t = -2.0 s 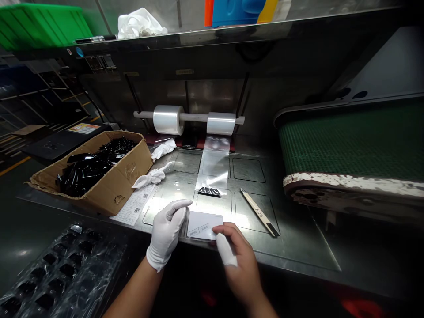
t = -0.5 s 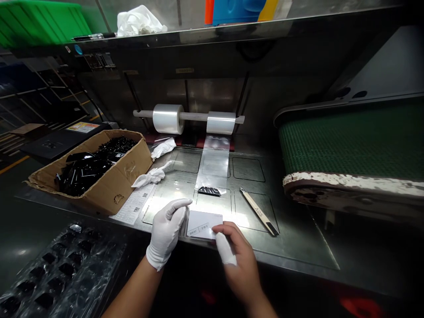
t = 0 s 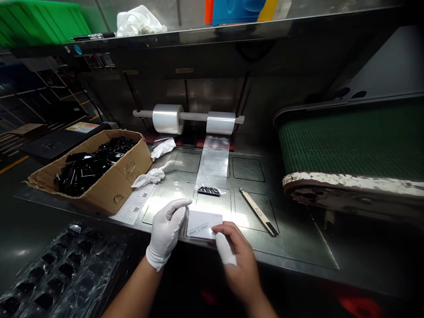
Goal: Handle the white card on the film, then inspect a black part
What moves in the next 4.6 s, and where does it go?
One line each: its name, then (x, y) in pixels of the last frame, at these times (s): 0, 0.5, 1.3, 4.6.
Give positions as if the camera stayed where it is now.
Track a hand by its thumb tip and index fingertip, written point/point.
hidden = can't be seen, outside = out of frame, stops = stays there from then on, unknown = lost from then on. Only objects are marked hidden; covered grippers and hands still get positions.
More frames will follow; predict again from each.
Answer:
left hand: (183, 206)/(189, 203) (183, 206)/(188, 203) (183, 206)/(188, 203) (195, 211)/(200, 209)

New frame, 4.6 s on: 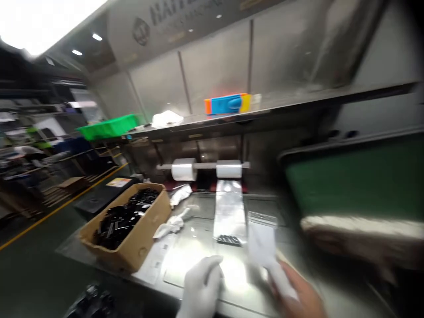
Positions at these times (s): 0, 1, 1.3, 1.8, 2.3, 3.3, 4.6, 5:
white card in clear sleeve: hidden (252, 255) (244, 272) (252, 267) (259, 262) (254, 267) (246, 282) (242, 283)
left hand: (220, 267)/(225, 265) (222, 273)/(225, 264) (223, 278)/(228, 269) (220, 276)/(226, 270) (222, 275)/(227, 268) (223, 275)/(223, 262) (225, 271)/(221, 280) (224, 270)/(217, 279)

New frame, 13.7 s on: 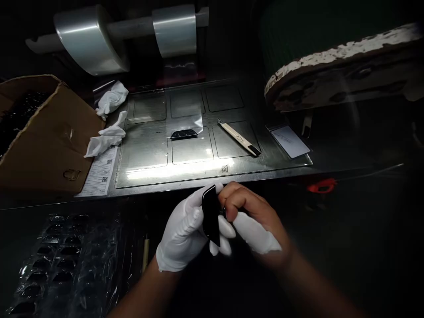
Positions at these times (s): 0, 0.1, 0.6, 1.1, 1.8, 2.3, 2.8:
glossy black plastic part: (211, 215) (213, 215) (210, 212) (214, 212) (215, 214) (222, 211) (225, 225)
left hand: (197, 203)/(221, 187) (199, 203)/(221, 185) (194, 204)/(217, 185) (199, 204)/(220, 185) (201, 204)/(222, 187) (192, 200)/(219, 189) (187, 201)/(218, 194)
right hand: (230, 223)/(231, 223) (235, 219)/(233, 214) (232, 197)/(223, 202) (230, 201)/(226, 211) (230, 203)/(226, 212) (233, 216)/(231, 207) (243, 230)/(241, 225)

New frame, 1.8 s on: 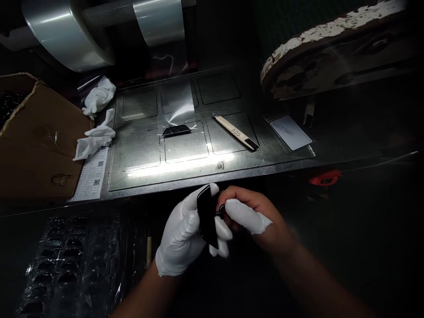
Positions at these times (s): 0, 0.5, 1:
glossy black plastic part: (207, 216) (215, 213) (218, 229)
left hand: (192, 207)/(215, 187) (184, 202)/(214, 188) (179, 203)/(212, 194)
right hand: (224, 204)/(220, 213) (227, 218)/(224, 209) (238, 232)/(233, 231)

